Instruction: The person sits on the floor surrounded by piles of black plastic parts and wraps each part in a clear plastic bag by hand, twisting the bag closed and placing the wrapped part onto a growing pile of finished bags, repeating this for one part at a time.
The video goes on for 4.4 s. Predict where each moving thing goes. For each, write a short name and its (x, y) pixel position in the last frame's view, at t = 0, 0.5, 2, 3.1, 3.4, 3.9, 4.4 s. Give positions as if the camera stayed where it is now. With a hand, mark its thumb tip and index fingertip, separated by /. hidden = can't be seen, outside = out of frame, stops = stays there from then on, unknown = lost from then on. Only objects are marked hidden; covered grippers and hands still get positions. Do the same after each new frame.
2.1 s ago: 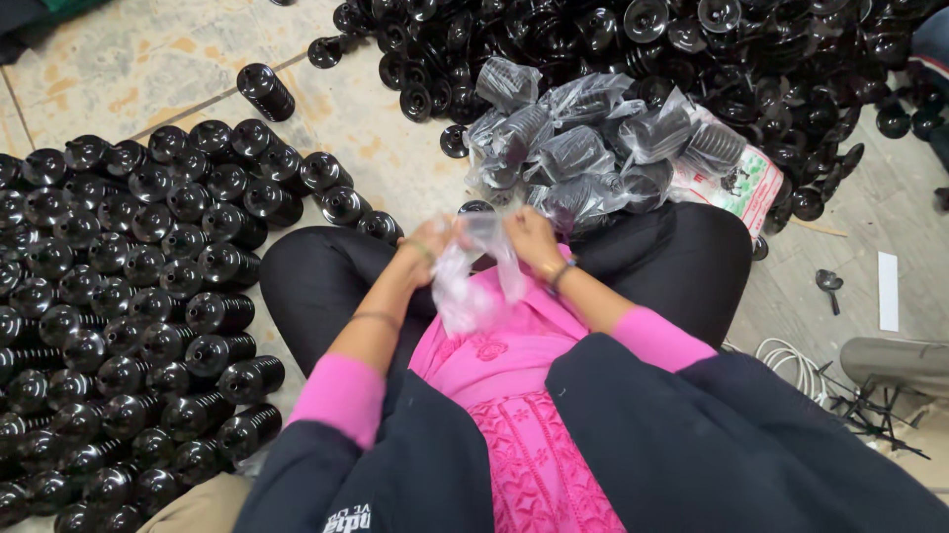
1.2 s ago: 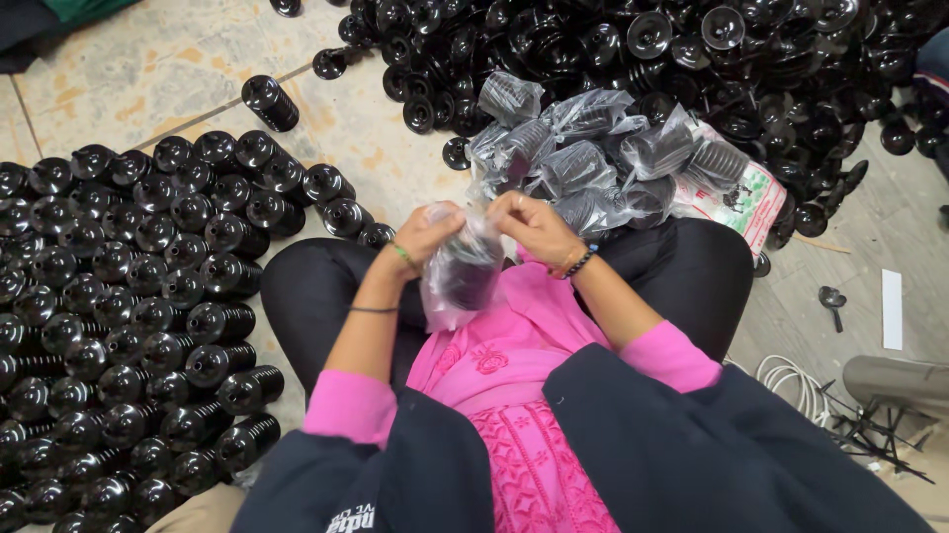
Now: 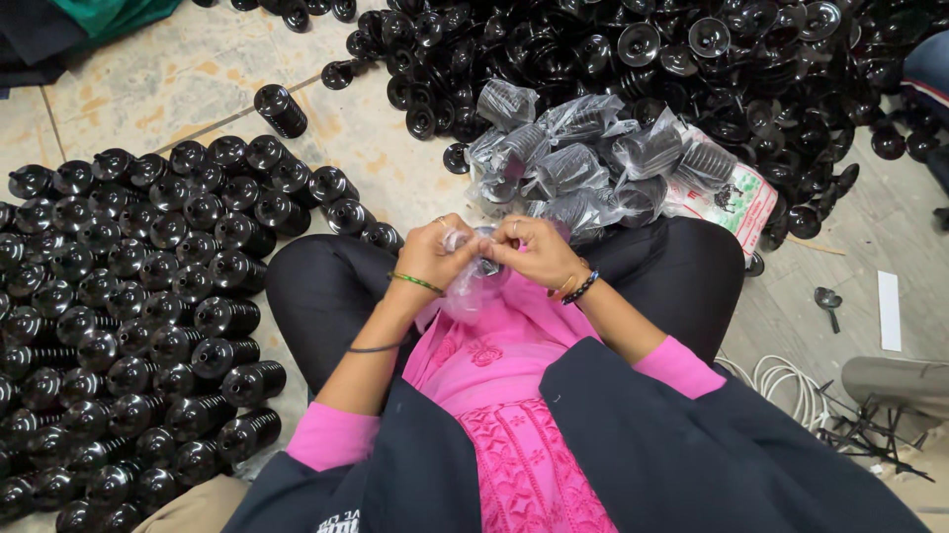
stack of black plastic parts: (486, 269) (500, 293) (492, 279) (493, 259) (490, 244) (614, 170) (704, 197)
stack of black plastic parts: (381, 238) (381, 238) (381, 238) (381, 238) (381, 238) (381, 238) (359, 232)
bunch of clear plastic bags: (463, 284) (448, 313) (466, 294) (462, 310) (477, 306) (447, 318) (351, 308)
left hand: (480, 244)/(466, 247) (485, 248)/(472, 247) (493, 244)/(477, 240) (482, 241)/(473, 244) (478, 235)/(471, 238) (444, 259)/(436, 263) (306, 264)/(310, 271)
right hand: (485, 251)/(489, 248) (493, 252)/(496, 254) (503, 238)/(500, 232) (497, 246)/(500, 238) (493, 245)/(497, 241) (654, 135)/(659, 143) (342, 249)/(320, 244)

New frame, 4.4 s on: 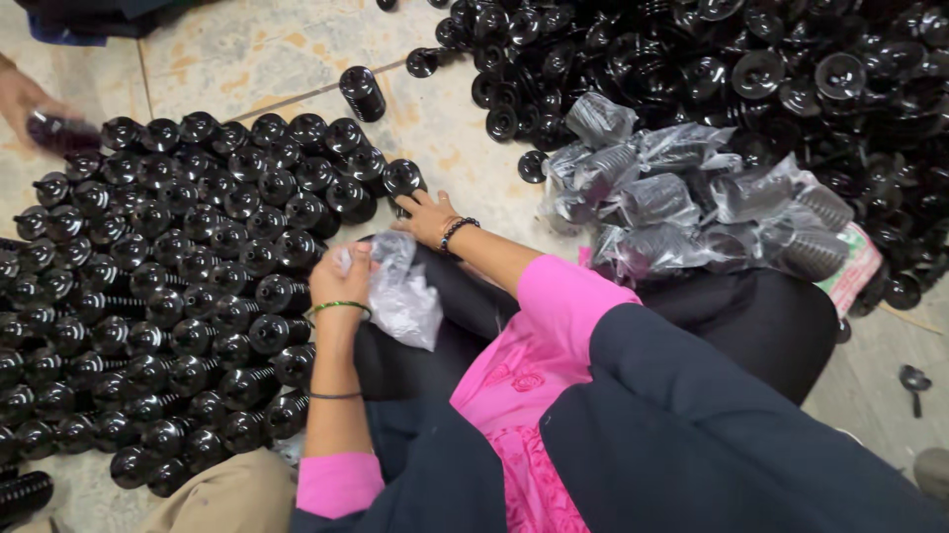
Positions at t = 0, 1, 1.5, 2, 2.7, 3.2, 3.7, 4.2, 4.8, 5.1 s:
stack of black plastic parts: (420, 219) (505, 228) (550, 233) (547, 236) (533, 253) (545, 237) (534, 247) (540, 263) (552, 266) (552, 265)
bunch of clear plastic bags: (400, 293) (512, 249) (507, 361) (529, 288) (518, 295) (481, 289) (504, 285) (514, 298) (534, 294) (527, 292)
left hand: (364, 244)/(366, 250) (503, 209)/(503, 216) (510, 323)/(490, 343) (524, 218)/(516, 225) (515, 197)/(521, 197) (510, 224)/(497, 224) (506, 206)/(520, 212) (545, 231)/(534, 228) (544, 238)/(538, 237) (545, 246)/(539, 237)
right hand: (399, 233)/(378, 225) (542, 212)/(540, 213) (582, 316)/(576, 322) (566, 203)/(568, 213) (544, 225)/(541, 228) (593, 233)/(598, 228) (574, 247)/(575, 241) (557, 247)/(550, 233) (560, 244)/(561, 245) (560, 249)/(565, 246)

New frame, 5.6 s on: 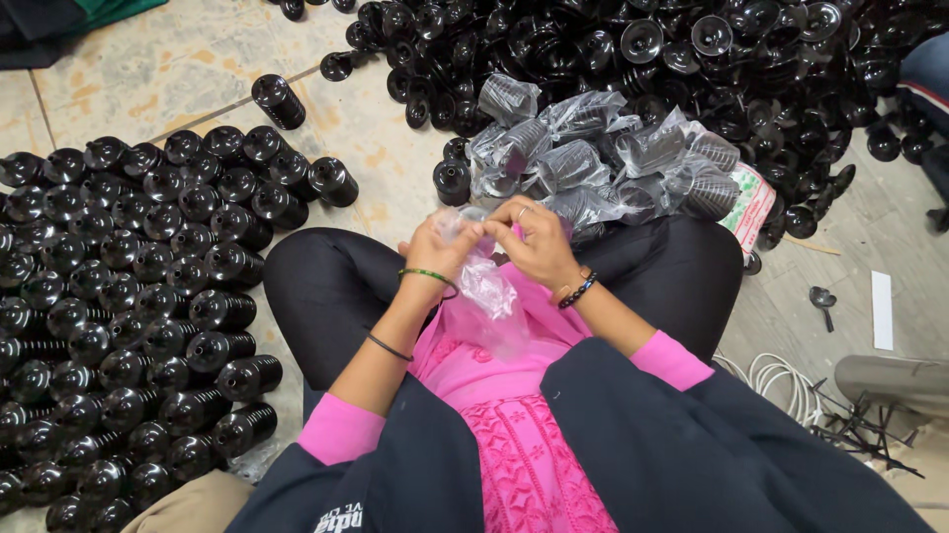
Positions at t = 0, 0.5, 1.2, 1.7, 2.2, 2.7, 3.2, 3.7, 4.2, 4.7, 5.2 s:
stack of black plastic parts: (488, 244) (490, 256) (486, 234) (491, 253) (483, 230) (641, 115) (666, 90) stops
stack of black plastic parts: (452, 182) (452, 182) (452, 182) (452, 182) (452, 182) (452, 182) (465, 231) stops
bunch of clear plastic bags: (486, 299) (471, 301) (473, 283) (472, 291) (463, 294) (437, 290) (431, 278) (464, 276) (451, 323) (457, 292) (469, 261)
left hand: (475, 228)/(467, 225) (486, 230)/(483, 229) (480, 230)/(470, 225) (484, 242)/(476, 238) (457, 219)/(448, 228) (401, 222)/(423, 232) (414, 225)/(421, 225) (439, 215)/(435, 242) (431, 249)/(434, 276) (456, 225)/(456, 227) (451, 187)/(446, 197)
right hand: (495, 227)/(495, 225) (492, 234)/(495, 227) (495, 245)/(498, 240) (499, 237)/(502, 229) (507, 215)/(513, 219) (580, 117)/(594, 101) (457, 240)/(443, 213) (467, 222)/(467, 229) (498, 224)/(497, 240) (482, 217)/(486, 225) (471, 213)/(465, 213)

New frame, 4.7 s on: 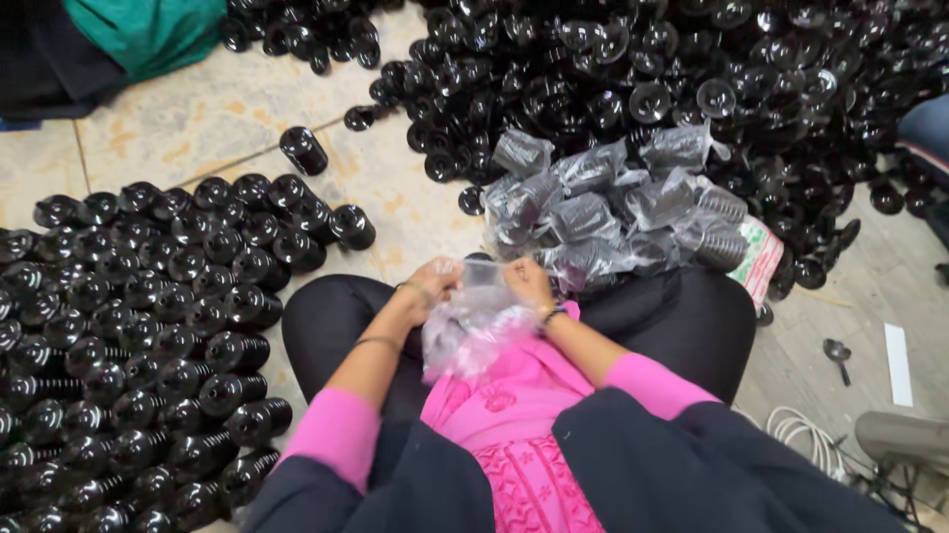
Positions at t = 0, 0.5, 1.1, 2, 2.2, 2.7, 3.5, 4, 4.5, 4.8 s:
stack of black plastic parts: (479, 271) (482, 272) (477, 245) (503, 342) (502, 307) (505, 325) (488, 268) (485, 268) (488, 277) (486, 262)
bunch of clear plastic bags: (467, 333) (479, 302) (409, 324) (448, 363) (460, 347) (450, 344) (472, 341) (466, 329) (479, 339) (473, 322)
left hand: (468, 267)/(468, 269) (463, 230)/(457, 238) (453, 247)/(453, 258) (493, 283)/(478, 285) (484, 258)/(467, 265) (491, 269)/(481, 267) (487, 258)/(478, 262) (477, 256)/(472, 260) (479, 257)/(471, 266) (460, 252)/(457, 263)
right hand: (494, 259)/(497, 267) (483, 255)/(478, 255) (526, 249)/(532, 246) (500, 297)/(493, 289) (499, 274)/(508, 269) (501, 282)/(505, 283) (501, 271)/(504, 260) (499, 273)/(507, 261) (507, 264)/(510, 262) (509, 268)/(516, 269)

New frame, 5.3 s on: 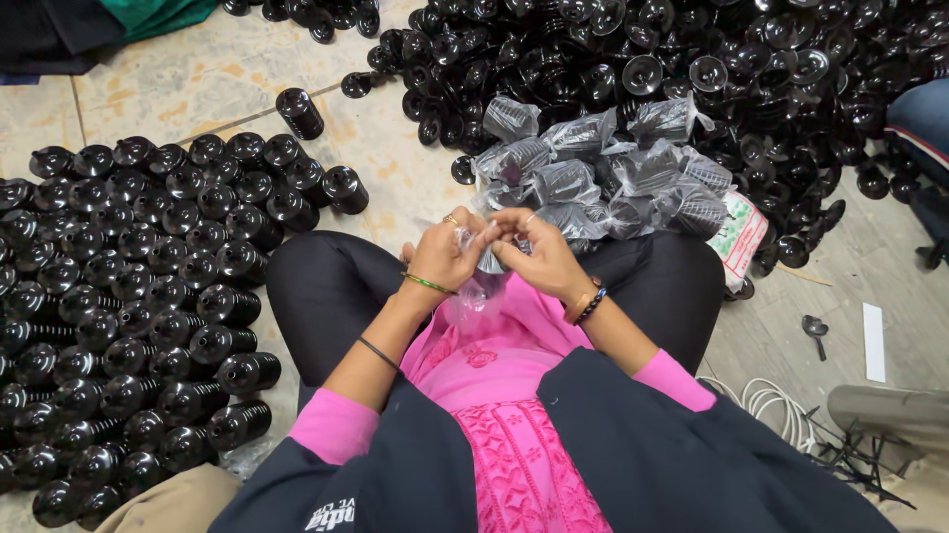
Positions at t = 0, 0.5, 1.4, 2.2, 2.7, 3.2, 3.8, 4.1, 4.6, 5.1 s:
stack of black plastic parts: (491, 256) (488, 266) (488, 258) (751, 174) (739, 134) (727, 94) stops
stack of black plastic parts: (300, 114) (300, 114) (300, 114) (300, 114) (299, 136) (454, 218) hidden hidden hidden hidden
stack of black plastic parts: (344, 190) (344, 190) (344, 190) (344, 190) (344, 190) (344, 190) (344, 190) (398, 211) (461, 236) (458, 236)
stack of black plastic parts: (283, 152) (283, 152) (283, 152) (283, 152) (283, 152) (283, 152) (291, 180) (354, 200) (393, 193) (393, 193)
stack of black plastic parts: (291, 209) (291, 209) (291, 209) (291, 209) (291, 209) (291, 209) (291, 209) (331, 211) (348, 173) (348, 173)
bunch of clear plastic bags: (469, 293) (455, 298) (450, 300) (480, 284) (447, 380) (395, 348) (356, 324) (370, 296) (399, 275) (457, 283)
left hand: (490, 232)/(476, 234) (482, 243)/(469, 243) (476, 243)/(472, 247) (429, 428)/(495, 421) outside/(234, 516) outside (350, 289)/(337, 297) (387, 269)/(358, 237) (368, 197)/(386, 200) (432, 201)/(436, 176)
right hand: (497, 243)/(493, 230) (493, 255)/(494, 247) (487, 241)/(490, 236) (538, 135)/(539, 123) (309, 148)/(283, 119) (466, 227)/(451, 192) (321, 218)/(310, 175) (391, 237)/(379, 199) (475, 268)/(463, 221) (471, 230)/(466, 223)

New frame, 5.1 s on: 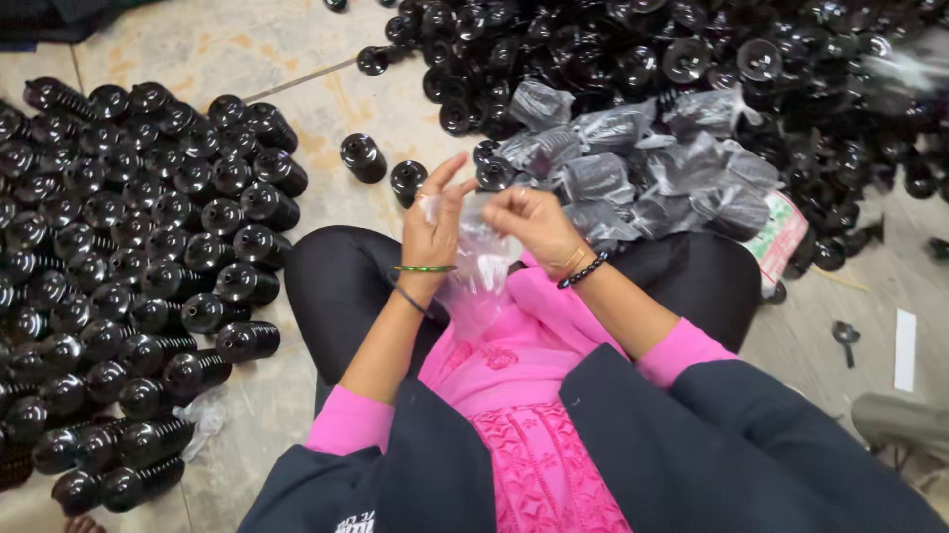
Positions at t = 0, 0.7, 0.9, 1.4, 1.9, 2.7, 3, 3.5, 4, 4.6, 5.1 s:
stack of black plastic parts: (476, 223) (473, 225) (473, 225) (473, 225) (486, 242) (509, 219) (503, 253) (510, 279) (511, 277) (528, 266) (507, 229)
bunch of clear plastic bags: (474, 274) (493, 302) (495, 320) (484, 301) (481, 274) (439, 283) (480, 284) (477, 258) (462, 269) (425, 256) (476, 283)
left hand: (452, 190)/(455, 162) (482, 237)/(477, 262) (465, 285)/(460, 310) (464, 221)/(466, 224) (465, 222)/(458, 228) (466, 224)/(461, 224) (502, 194)/(499, 207) (521, 235)/(506, 235) (505, 239)/(496, 247) (514, 257)/(507, 248) (506, 241)/(504, 247)
right hand: (489, 217)/(484, 209) (519, 237)/(517, 243) (520, 265)/(519, 272) (503, 206)/(509, 211) (496, 209)/(493, 223) (554, 211)/(555, 206) (524, 250)/(516, 242) (524, 254)/(511, 230) (518, 256)/(518, 254) (532, 248)/(536, 243) (523, 257)/(519, 224)

